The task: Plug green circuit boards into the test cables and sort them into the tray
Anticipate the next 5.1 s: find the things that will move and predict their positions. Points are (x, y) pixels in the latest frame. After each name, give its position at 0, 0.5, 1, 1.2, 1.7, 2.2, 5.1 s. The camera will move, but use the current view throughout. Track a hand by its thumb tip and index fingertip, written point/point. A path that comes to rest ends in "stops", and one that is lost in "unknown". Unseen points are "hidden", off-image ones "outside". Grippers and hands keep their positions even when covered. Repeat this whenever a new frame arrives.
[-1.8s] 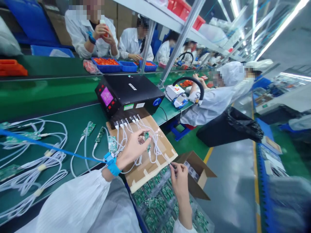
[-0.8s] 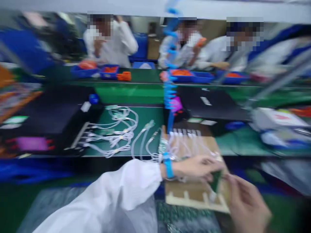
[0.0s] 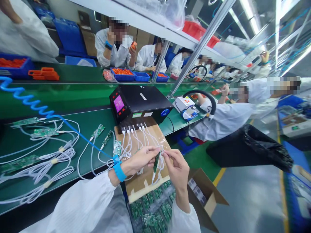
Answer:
green circuit board with white cable attached: (157, 160) (155, 163) (158, 164) (157, 164) (160, 164) (161, 166) hidden
left hand: (164, 147)/(161, 155) (163, 149)/(161, 155) (164, 150)/(162, 155) (165, 152)/(163, 156) (169, 151)/(165, 156) (171, 154)/(166, 159) unknown
right hand: (164, 155)/(163, 152) (164, 155)/(162, 152) (164, 154)/(162, 153) (163, 154)/(161, 152) (167, 154)/(166, 154) (167, 155)/(165, 156) outside

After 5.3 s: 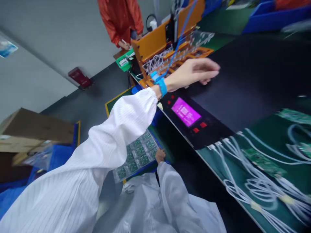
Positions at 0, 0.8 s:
left hand: (216, 75)/(216, 73) (209, 81)/(212, 80)

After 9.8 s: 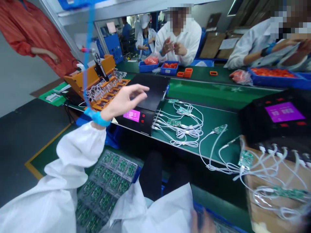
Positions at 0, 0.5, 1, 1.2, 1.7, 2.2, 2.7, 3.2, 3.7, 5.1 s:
left hand: (148, 98)/(150, 92) (137, 86)/(139, 85) stops
right hand: (187, 203)/(193, 194) (168, 164)/(173, 157) (160, 160)/(161, 150) (160, 162)/(163, 152) (156, 168)/(166, 156) (166, 161)/(174, 152) (163, 156)/(171, 150) (164, 150)/(172, 148) (174, 152)/(182, 152) (173, 151)/(183, 151)

